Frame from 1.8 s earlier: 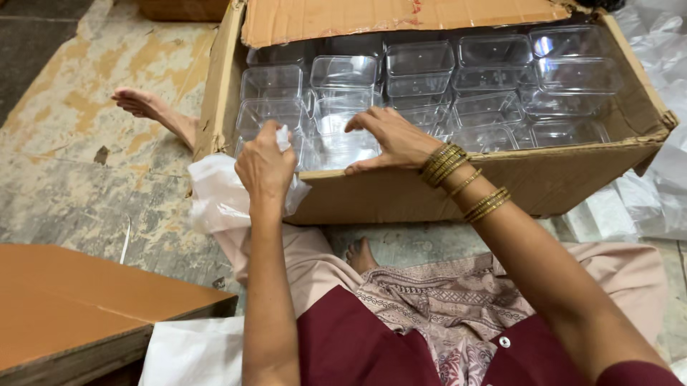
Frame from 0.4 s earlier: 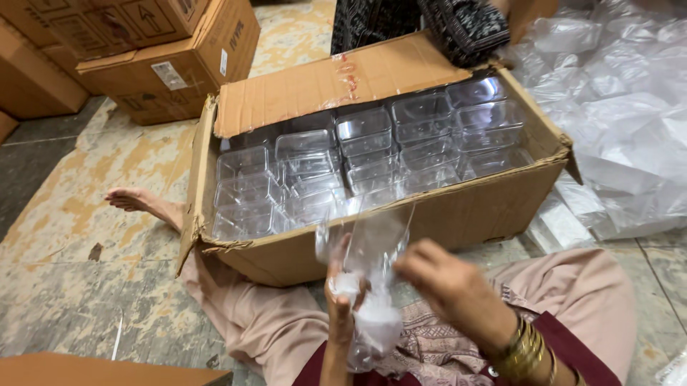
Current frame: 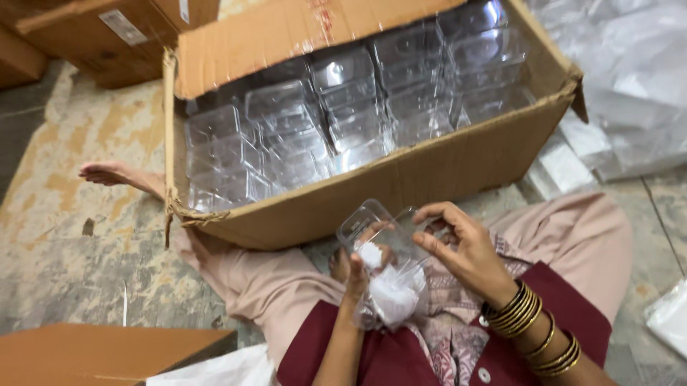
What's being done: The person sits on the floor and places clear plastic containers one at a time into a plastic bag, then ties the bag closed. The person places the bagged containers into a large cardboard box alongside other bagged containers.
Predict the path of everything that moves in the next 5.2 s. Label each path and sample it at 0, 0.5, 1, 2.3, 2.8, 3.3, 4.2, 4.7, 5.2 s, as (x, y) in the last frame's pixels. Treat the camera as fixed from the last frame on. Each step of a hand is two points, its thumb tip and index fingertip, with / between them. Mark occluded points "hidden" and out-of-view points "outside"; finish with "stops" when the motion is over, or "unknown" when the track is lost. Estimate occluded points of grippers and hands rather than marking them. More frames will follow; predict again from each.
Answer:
bunch of thin white plastic bags: (393, 292) (392, 295) (393, 290) (392, 280) (378, 263) stops
clear plastic container: (378, 238) (382, 243) (394, 240) (389, 236) (381, 237) stops
left hand: (351, 258)/(387, 227) (349, 247)/(398, 243) (379, 250)/(390, 236) (375, 235)/(390, 235) (378, 231)/(384, 219) stops
right hand: (420, 239)/(423, 215) (407, 234)/(410, 205) (408, 257)/(418, 196) (397, 260)/(401, 202) (394, 261)/(393, 206) stops

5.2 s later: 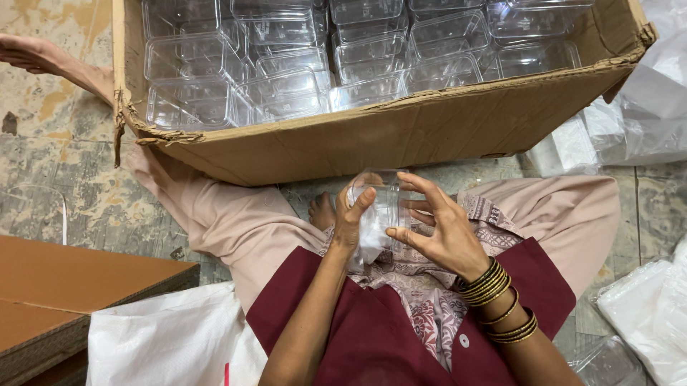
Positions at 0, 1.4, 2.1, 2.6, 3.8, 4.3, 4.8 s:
bunch of thin white plastic bags: (374, 232) (371, 232) (372, 234) (375, 231) (485, 320) (316, 245) (331, 237)
clear plastic container: (381, 207) (381, 207) (382, 208) (376, 206) (431, 190) stops
clear plastic container: hidden hidden hidden (542, 24) (519, 23) (500, 29) (476, 185)
left hand: (373, 192)/(380, 184) (376, 188)/(385, 189) (375, 186)/(387, 194) (342, 184)/(379, 180) outside/(398, 379) (383, 245)/(394, 215) (402, 244)/(410, 235)
right hand: (388, 235)/(400, 173) (391, 234)/(405, 173) (390, 234)/(404, 175) (385, 236)/(411, 165) (534, 38)/(559, 16) (520, 51)/(559, 16) (478, 218)/(513, 204)

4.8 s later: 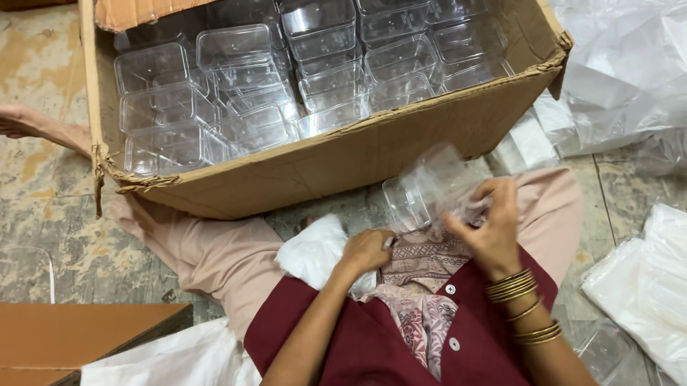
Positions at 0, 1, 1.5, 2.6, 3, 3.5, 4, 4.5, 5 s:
bunch of thin white plastic bags: (318, 253) (324, 240) (334, 255) (420, 242) (426, 251) (421, 275) (408, 229) (423, 236) (403, 247)
clear plastic container: (445, 184) (407, 192) stops
clear plastic container: (263, 129) (260, 110) (453, 176) (463, 180) (463, 180) (463, 180) (449, 184) (432, 190) (576, 182)
thin translucent plastic bag: hidden hidden hidden (433, 218) (436, 228) (470, 237) (438, 208) (438, 226) (575, 186)
left hand: (386, 251)/(394, 241) (391, 244)/(403, 222) (380, 215)/(384, 207) (410, 198)/(410, 202) (423, 207)/(416, 210) (430, 236)/(435, 233) (416, 181)/(409, 187) (415, 197)/(410, 196) (397, 194)/(401, 210)
right hand: (447, 213)/(476, 196) (270, 128)/(253, 83) (431, 198)/(447, 135) (450, 202)/(448, 203) (447, 208)/(446, 209) (498, 215)/(489, 193) (479, 193)/(464, 175) (454, 216)/(447, 190) (635, 196)/(634, 196)

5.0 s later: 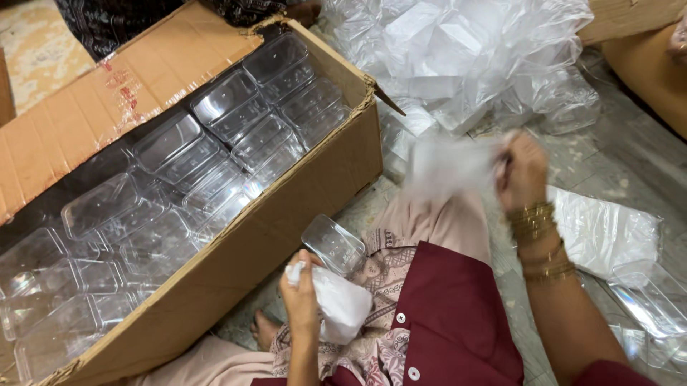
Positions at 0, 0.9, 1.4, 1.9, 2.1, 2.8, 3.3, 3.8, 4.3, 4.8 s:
bunch of thin white plastic bags: (337, 302) (310, 290) (311, 279) (326, 295) (333, 293) (333, 298) (339, 300) (338, 301) (338, 302) (333, 299)
clear plastic container: (334, 244) (331, 236) (336, 237) (329, 230) stops
left hand: (307, 255)/(320, 266) (270, 264)/(281, 271) (279, 268)/(281, 265) (293, 261)/(303, 267) (303, 262)/(308, 258) (311, 259)/(306, 261) (308, 266)/(310, 266) (311, 262)/(315, 259) (310, 257)/(315, 268) (306, 264)/(314, 262)
right hand: (503, 153)/(501, 155) (334, 271)/(340, 226) (343, 259)/(326, 231) (314, 257)/(322, 248) (319, 248)/(330, 248) (322, 261)/(322, 253) (339, 241)/(340, 245) (336, 240)/(349, 251) (331, 253)/(339, 256) (335, 255)/(339, 254)

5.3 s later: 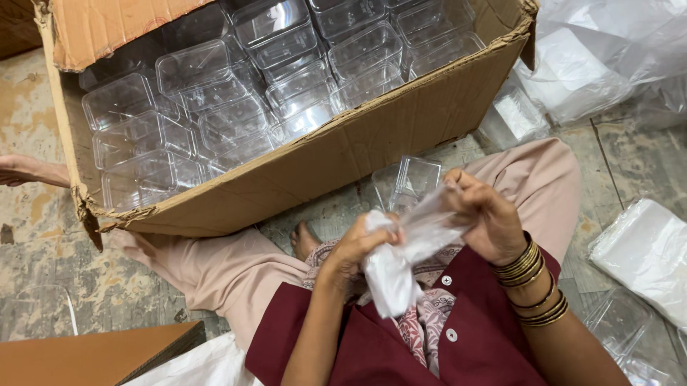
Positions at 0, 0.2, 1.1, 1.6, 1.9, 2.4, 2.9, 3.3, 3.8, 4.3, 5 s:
bunch of thin white plastic bags: (389, 273) (391, 242) (388, 219) (364, 241) (362, 235) (370, 228) (363, 224) (370, 233) (377, 234) (378, 233) (381, 261)
clear plastic container: hidden hidden hidden (392, 198) (392, 198) (390, 192) (400, 187) stops
clear plastic container: (415, 180) (415, 180) (401, 203) (545, 117) (581, 55) hidden hidden hidden hidden hidden hidden
thin translucent plastic bag: (432, 223) (407, 207) (397, 212) (539, 121) (578, 57) hidden hidden hidden hidden hidden hidden
thin translucent plastic bag: hidden hidden hidden hidden hidden hidden hidden hidden hidden (382, 215) (417, 217)
left hand: (391, 232)/(399, 223) (381, 196)/(384, 192) (369, 197)/(370, 188) (354, 204)/(355, 208) (342, 207)/(354, 203) (354, 197)/(349, 208) (343, 198)/(343, 198) (359, 198)/(355, 200) (363, 197)/(357, 200) (363, 203)/(364, 200) (384, 228)/(389, 226)
right hand: (455, 193)/(445, 186) (442, 193)/(435, 157) (418, 208)/(407, 188) (598, 128)/(594, 127) (616, 44)/(636, 31) (380, 204)/(390, 176) (394, 207)/(394, 184) (374, 209)/(374, 197) (383, 201)/(382, 201) (387, 204)/(385, 199) (432, 185)/(424, 177)

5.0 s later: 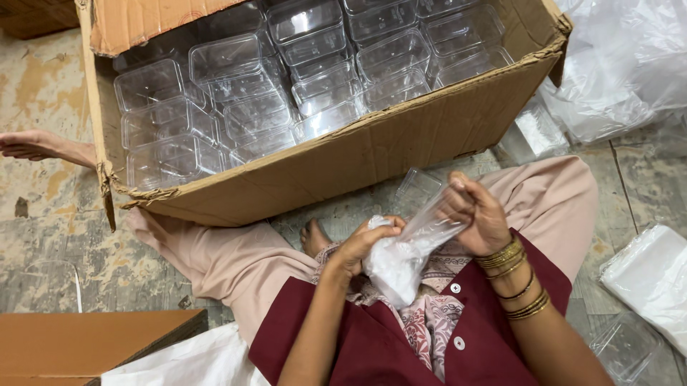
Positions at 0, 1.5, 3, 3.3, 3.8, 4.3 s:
bunch of thin white plastic bags: (392, 266) (367, 240) (322, 238) (323, 235) (313, 240) (328, 236)
clear plastic container: (419, 195) (556, 156) hidden hidden hidden hidden
clear plastic container: hidden hidden (347, 206) (360, 214) (351, 220) (340, 227)
clear plastic container: hidden hidden (181, 153) (181, 153) (166, 158) (298, 169)
thin translucent plastic bag: (432, 225) (548, 158) hidden hidden hidden hidden
left hand: (397, 233)/(402, 232) (361, 200)/(369, 220) (321, 201)/(321, 204) (348, 210)/(347, 210) (347, 220)/(343, 213) (360, 226)/(357, 214)
right hand: (449, 195)/(441, 186) (642, 139)/(644, 126) (383, 206)/(397, 178) (373, 220)/(396, 199) (160, 187)/(134, 143) (278, 184)/(281, 137)

